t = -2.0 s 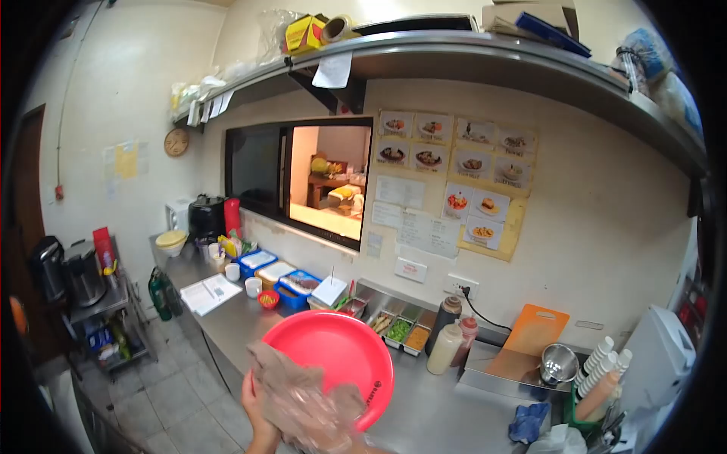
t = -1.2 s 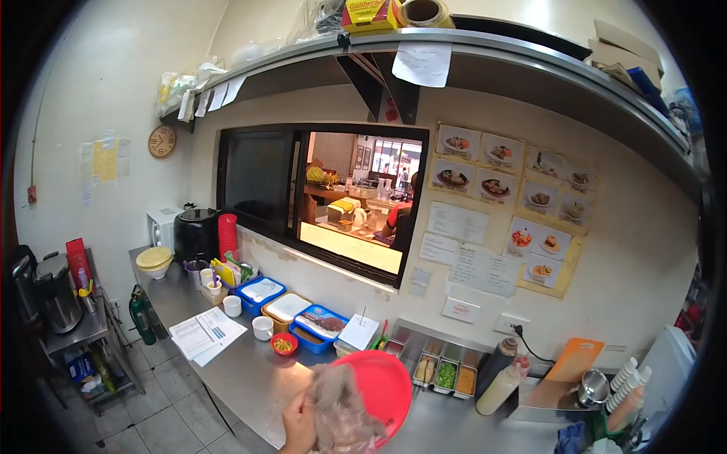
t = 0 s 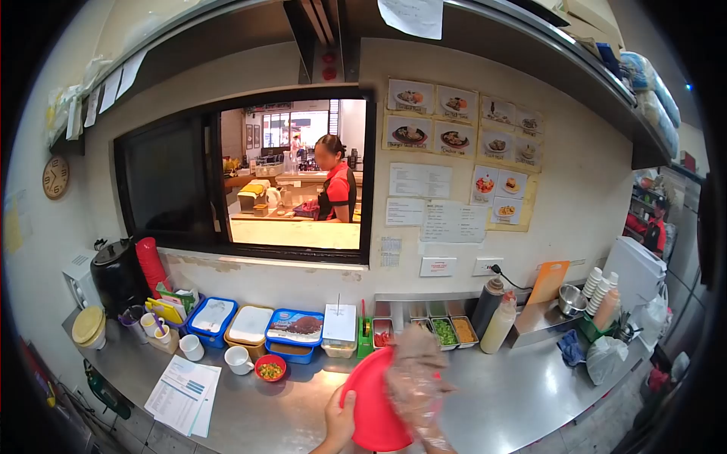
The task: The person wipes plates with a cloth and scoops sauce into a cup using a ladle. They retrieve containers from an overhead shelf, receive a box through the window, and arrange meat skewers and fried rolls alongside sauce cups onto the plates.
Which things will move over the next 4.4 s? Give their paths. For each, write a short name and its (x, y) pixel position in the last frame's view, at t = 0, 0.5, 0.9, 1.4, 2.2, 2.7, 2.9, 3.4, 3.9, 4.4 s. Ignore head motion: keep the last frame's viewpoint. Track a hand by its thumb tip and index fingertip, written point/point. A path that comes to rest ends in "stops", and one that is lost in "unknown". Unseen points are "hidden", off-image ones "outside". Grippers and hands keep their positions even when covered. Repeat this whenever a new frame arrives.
red plastic plate: (381, 400) (375, 405) (306, 393) (331, 396) (331, 399) (332, 401) (329, 400) (332, 398) (331, 392) (331, 392)
brown cloth: (417, 363) (432, 347) (387, 423) (421, 418) (348, 388) (331, 411) (344, 377) (331, 422) outside hidden
left hand: (349, 388)/(351, 380) (322, 397)/(320, 386) (274, 400)/(273, 397) (303, 405)/(301, 407) (313, 420)/(286, 402) (307, 419)/(287, 409) (309, 419)/(288, 407) (303, 413)/(290, 402) outside (479, 436)/(479, 435)
right hand: (399, 390)/(409, 372) (416, 384)/(425, 367) (414, 400)/(392, 397) (449, 402)/(431, 397) (330, 402)/(336, 379) (336, 429)/(325, 417) (326, 392)/(327, 378) (333, 436)/(332, 425) outside unknown

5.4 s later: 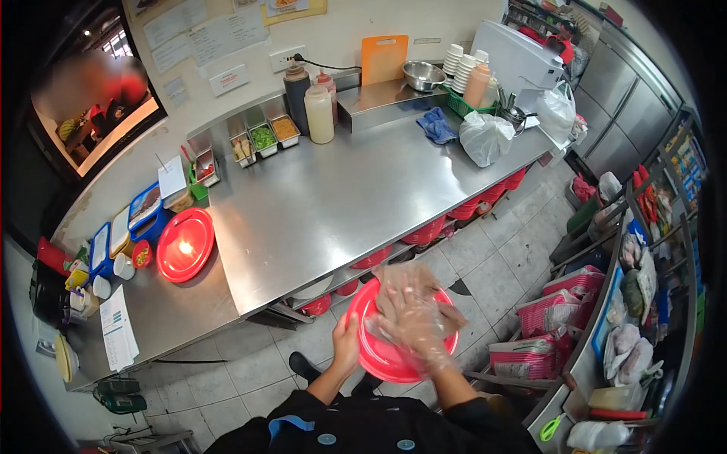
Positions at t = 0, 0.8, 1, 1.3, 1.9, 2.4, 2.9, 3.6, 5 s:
red plastic plate: (402, 328) (255, 241) (252, 185) (188, 265) (118, 265) (129, 290) (179, 317) (175, 323) (190, 295)
brown cloth: (411, 300) (339, 233) (282, 240) (241, 248) (124, 215) (154, 232) (191, 325) (177, 285) (235, 281)
small red bowl of chopped vegetables: (142, 254) (142, 254) (142, 254) (142, 254) (142, 254) (142, 254) (142, 254) (142, 254) (174, 193)
left hand: (348, 310)/(353, 304) (188, 246)/(203, 234) (188, 248)/(182, 235) (132, 256)/(142, 241) (94, 280)/(98, 267) (98, 293)/(102, 285) (153, 332)/(156, 333) (150, 327)/(147, 326) (160, 195)/(166, 203)
right hand: (382, 319)/(389, 296) (322, 232)/(340, 200) (279, 235)/(283, 222) (228, 241)/(229, 216) (126, 258)/(115, 236) (149, 232)/(150, 222) (178, 304)/(180, 300) (172, 262)/(172, 252) (248, 260)/(256, 249)

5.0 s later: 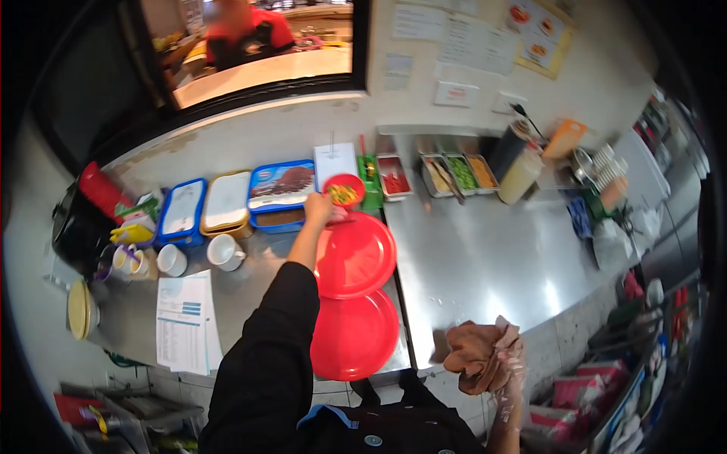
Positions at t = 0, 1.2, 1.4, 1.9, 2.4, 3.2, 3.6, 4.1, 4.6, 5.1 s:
red plastic plate: hidden hidden (492, 341) (543, 359) (596, 312) (461, 296) (465, 290) stops
brown cloth: (477, 354) (590, 393) (590, 378) (587, 337) (574, 322) (545, 291) (484, 273) (522, 277) (482, 300) (493, 306)
left hand: (329, 189)/(332, 202) (515, 315)/(513, 311) (498, 349)/(492, 343) (564, 358)/(561, 349) (596, 350)/(603, 337) (440, 299)/(430, 294) (450, 305)/(443, 298) (455, 308)/(440, 297) (444, 307)/(437, 296) (448, 308)/(439, 294)
right hand: (514, 343)/(511, 329) (599, 389)/(590, 382) (590, 385)/(589, 369) (585, 341)/(585, 326) (582, 325)/(575, 314) (528, 303)/(528, 284) (466, 278)/(470, 257) (514, 282)/(517, 257) (475, 323)/(469, 297) (487, 316)/(483, 299)

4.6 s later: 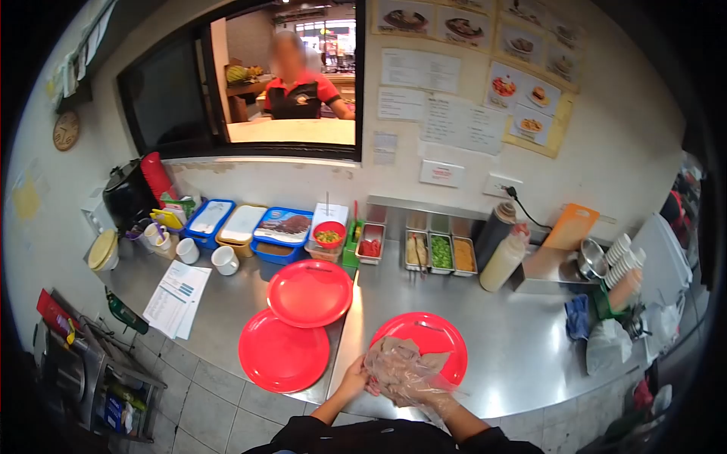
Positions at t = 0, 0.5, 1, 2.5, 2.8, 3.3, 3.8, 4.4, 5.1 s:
red plastic plate: (418, 355) (417, 359) (415, 361) (393, 310) (393, 304) stops
brown cloth: (403, 368) (405, 376) (466, 336) (424, 359) (499, 386) (556, 381) (580, 364) (544, 385) (554, 315)
small white sauce cup: hidden hidden hidden hidden hidden (639, 242) (644, 251) (610, 339) (288, 440)
left hand: (372, 365)/(373, 354) (372, 365)/(371, 351) (375, 366)/(371, 355) (391, 334)/(375, 320) (531, 377)/(541, 356) (634, 259)/(642, 253) (642, 260)/(647, 246) (602, 353)/(607, 328) (310, 437)/(266, 423)
right hand: (388, 386)/(392, 361) (402, 384)/(398, 365) (457, 337)/(460, 320) (445, 352)/(440, 337) (517, 371)/(517, 362) (611, 353)/(606, 351) (629, 338)/(624, 337) (589, 357)/(587, 347) (442, 261)/(449, 259)

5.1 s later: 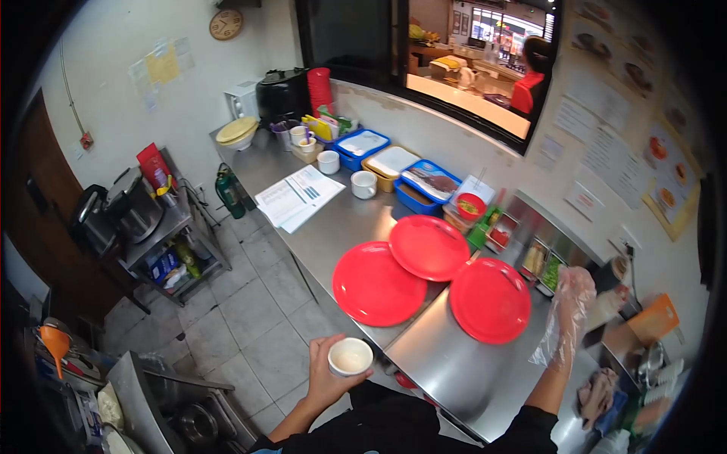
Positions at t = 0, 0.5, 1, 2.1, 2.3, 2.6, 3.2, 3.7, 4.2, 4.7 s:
small white sauce cup: (350, 358) (296, 214) (297, 158) (259, 157) (248, 160) (248, 156) (278, 146) (312, 132) (331, 129) (366, 140)
tan tub lid with white top: (392, 160) (390, 156) hidden (409, 138) stops
small metal ladle with wooden handle: hidden hidden hidden hidden hidden (281, 113) (358, 110) (381, 157) (375, 166) (394, 146)
left hand: (367, 367)/(338, 333) (309, 234)/(297, 205) (301, 175)/(304, 155) (266, 168)/(262, 157) (256, 170)/(251, 160) (256, 165)/(250, 154) (283, 158)/(282, 142) (317, 143)/(317, 125) (334, 138)/(334, 121) (365, 147)/(369, 131)
right hand: (566, 270)/(570, 273) (383, 158)/(384, 158) (394, 136)/(395, 133) (274, 127)/(277, 127) (281, 114)/(282, 112) (281, 104)/(282, 104) (352, 113)/(356, 113) (380, 158)/(386, 157) (380, 163)/(380, 167) (397, 147)/(397, 150)

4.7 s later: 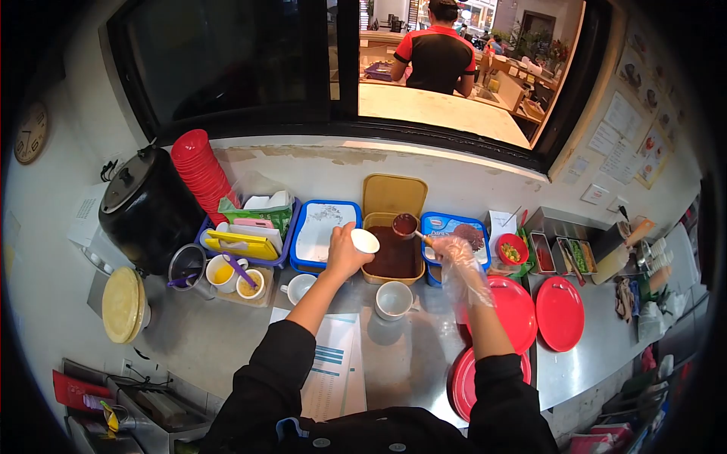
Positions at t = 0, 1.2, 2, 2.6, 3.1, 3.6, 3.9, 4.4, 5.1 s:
small white sauce cup: (363, 242) (354, 249) (505, 295) stops
small metal ladle with wooden handle: (416, 233) (407, 256) (411, 272) (411, 272) (411, 272) (411, 272) (411, 272) (411, 272) hidden
left hand: (370, 254)/(353, 221) (369, 259)/(338, 229) (512, 316)/(500, 278) (455, 381)/(457, 351) (476, 449)/(499, 408) unknown
right hand: (436, 240)/(435, 244) (413, 259)/(414, 261) (549, 410)/(548, 407) (539, 412)/(540, 407) (516, 403)/(516, 391) (520, 400)/(520, 389) (524, 404)/(525, 395) outside/(520, 414) outside

